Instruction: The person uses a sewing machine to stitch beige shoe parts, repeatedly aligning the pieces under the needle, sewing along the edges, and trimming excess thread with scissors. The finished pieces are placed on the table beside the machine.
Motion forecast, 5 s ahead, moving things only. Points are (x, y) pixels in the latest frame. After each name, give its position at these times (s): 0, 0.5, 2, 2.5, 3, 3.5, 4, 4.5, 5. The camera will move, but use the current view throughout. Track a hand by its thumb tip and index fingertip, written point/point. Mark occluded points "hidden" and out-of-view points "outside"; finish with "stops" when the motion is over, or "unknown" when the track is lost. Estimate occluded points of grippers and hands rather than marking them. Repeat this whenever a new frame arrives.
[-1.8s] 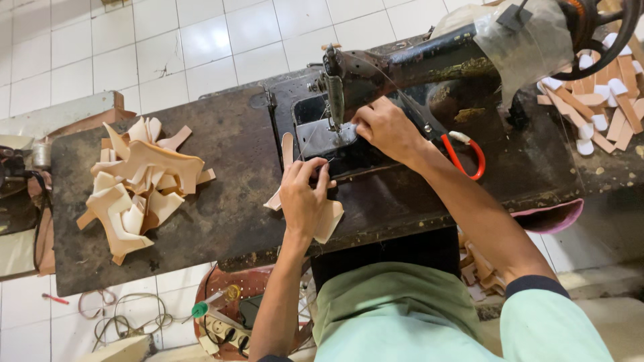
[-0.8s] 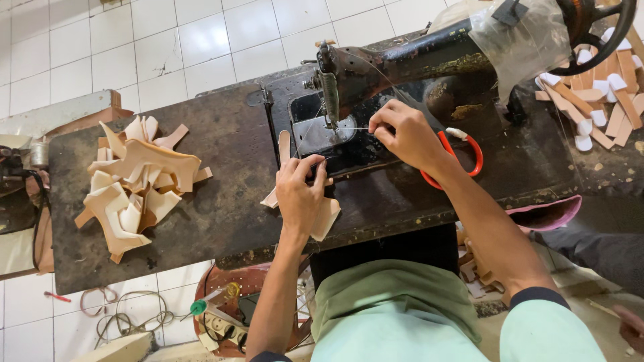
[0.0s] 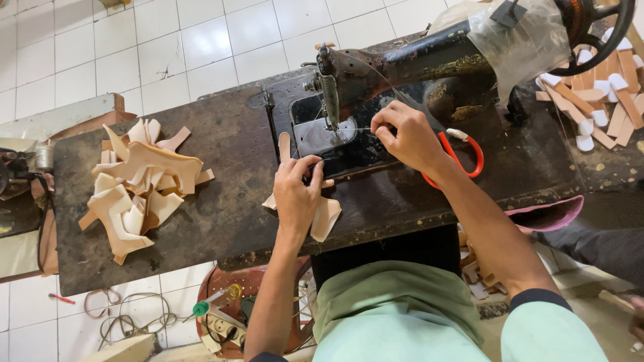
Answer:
black sewing machine handwheel: (592, 25) (592, 25) (594, 44) (585, 58) (584, 61) (583, 63) stops
thin white sewing thread: (357, 129) (362, 128) (372, 125) stops
left hand: (321, 164)/(317, 160) (304, 156)/(301, 154) (324, 140)/(320, 135) (321, 143)/(316, 138) (323, 145)/(317, 142) stops
right hand: (375, 125)/(372, 124) (384, 120)/(378, 121) (600, 69)/(606, 46) (593, 74)/(591, 58) (590, 79)/(586, 64) stops

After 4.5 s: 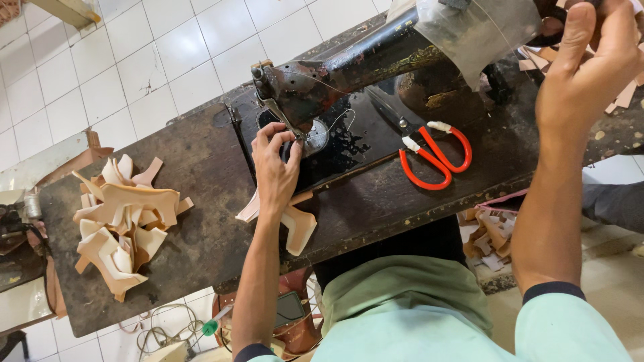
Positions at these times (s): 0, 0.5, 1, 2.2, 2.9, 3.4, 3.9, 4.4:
black sewing machine handwheel: (569, 8) (569, 8) (568, 11) (573, 13) (576, 9) (578, 3) outside outside
thin white sewing thread: (349, 112) (349, 112) (349, 112) (349, 112) (349, 112) (349, 112) (335, 118) (321, 125)
left hand: (299, 143)/(295, 141) (298, 143)/(294, 141) (296, 144)/(292, 141) (300, 144)/(295, 140) (300, 142)/(295, 139) (302, 141)/(296, 136) (308, 136)/(302, 128) (308, 131)/(302, 123)
right hand: (577, 23)/(570, 8) (577, 23)/(570, 8) (579, 23)/(575, 11) (583, 27)/(574, 13) (586, 19)/(576, 7) (599, 7)/(584, 0) (323, 141)/(315, 110) (300, 129)/(319, 119)

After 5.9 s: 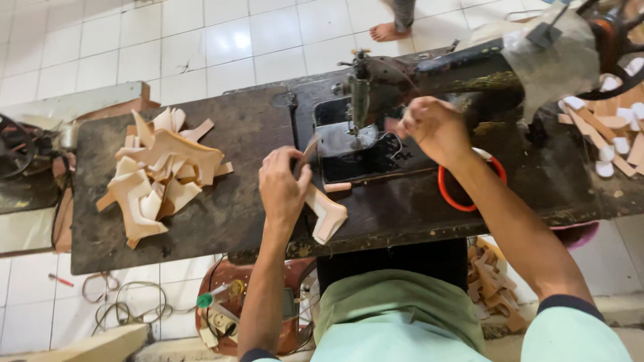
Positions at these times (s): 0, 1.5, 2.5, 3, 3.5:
beige Y-shaped shoe part: (311, 195) (377, 171) (379, 169) (380, 169) (381, 160)
left hand: (306, 165)/(299, 155) (359, 157)/(353, 144) (361, 157)/(354, 142) (361, 164)/(352, 147) (362, 158)/(346, 134)
right hand: (415, 90)/(407, 97) (371, 120)/(374, 115) (374, 84)/(370, 65) (368, 114)/(371, 114) (371, 116)/(371, 112)

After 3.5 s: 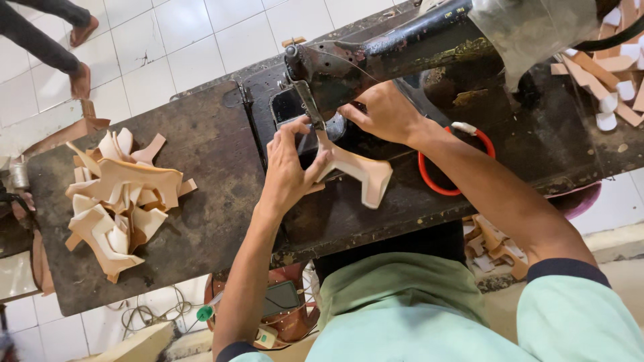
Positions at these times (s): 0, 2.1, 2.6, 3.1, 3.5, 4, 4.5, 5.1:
beige Y-shaped shoe part: (344, 161) (340, 137) (335, 137) (335, 142) (306, 165) (312, 164) (312, 158) (293, 159)
red-handled scissors: (441, 138) (441, 138) (441, 138) (441, 138) (441, 138) (441, 138) (442, 135) (332, 167)
small white rounded tab: hidden hidden hidden hidden hidden (377, 200) (386, 185) (386, 185)
black sewing machine handwheel: (616, 12) outside outside stops
left hand: (329, 153)/(306, 129) (316, 138)/(298, 137) (313, 135)/(302, 142) (310, 143)/(301, 154) (278, 168)/(274, 181) (287, 169)/(274, 175) (279, 131)/(261, 127) (266, 133)/(258, 126)
right hand: (327, 108)/(328, 101) outside outside (361, 101)/(368, 94) (435, 248)/(424, 249) (398, 204)/(386, 191) (443, 157)/(452, 120) (348, 144)/(312, 173)

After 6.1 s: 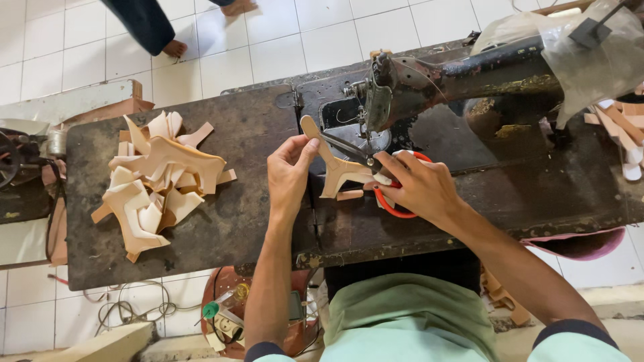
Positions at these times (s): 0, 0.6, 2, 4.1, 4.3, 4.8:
beige Y-shaped shoe part: (342, 169) (341, 169) (345, 170) (331, 169) (318, 160) (322, 160)
red-handled scissors: (380, 170) (380, 171) (434, 183) (489, 165) stops
small white rounded tab: (424, 204) (424, 204) (424, 204) hidden (459, 140) (380, 162)
left hand: (315, 142)/(318, 138) (312, 143)/(316, 134) (308, 143)/(307, 136) (327, 157)/(310, 142) (370, 171)/(363, 162) (370, 180)/(360, 159)
right hand: (368, 192)/(381, 157) (372, 192)/(381, 157) (418, 198)/(434, 165) outside (481, 144)/(481, 140) (387, 157)/(383, 153)

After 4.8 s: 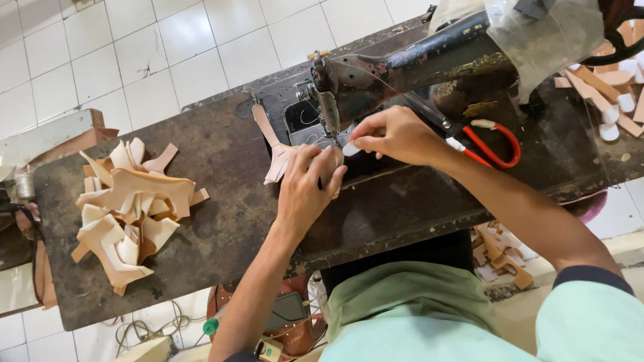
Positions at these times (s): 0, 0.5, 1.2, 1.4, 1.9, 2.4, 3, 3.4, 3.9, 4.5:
beige Y-shaped shoe part: (288, 156) (295, 154) (296, 147) (295, 139) (295, 137) (301, 112) (303, 110) (293, 150) (319, 165) (347, 172)
small white rounded tab: (351, 149) (337, 152) (339, 146) (338, 142) (339, 140) (332, 144) (330, 145) (332, 146) (353, 148) (362, 132)
left hand: (342, 169)/(327, 149) (342, 174)/(333, 163) (337, 174)/(338, 145) (335, 170)/(340, 139) (336, 166)/(340, 137) (320, 157)/(324, 144) (319, 157)/(321, 146) (345, 165)/(331, 148) (356, 167)/(339, 149) (338, 162)/(325, 146)
right hand: (357, 142)/(353, 139) (344, 147)/(354, 146) (405, 137)/(421, 128) unknown

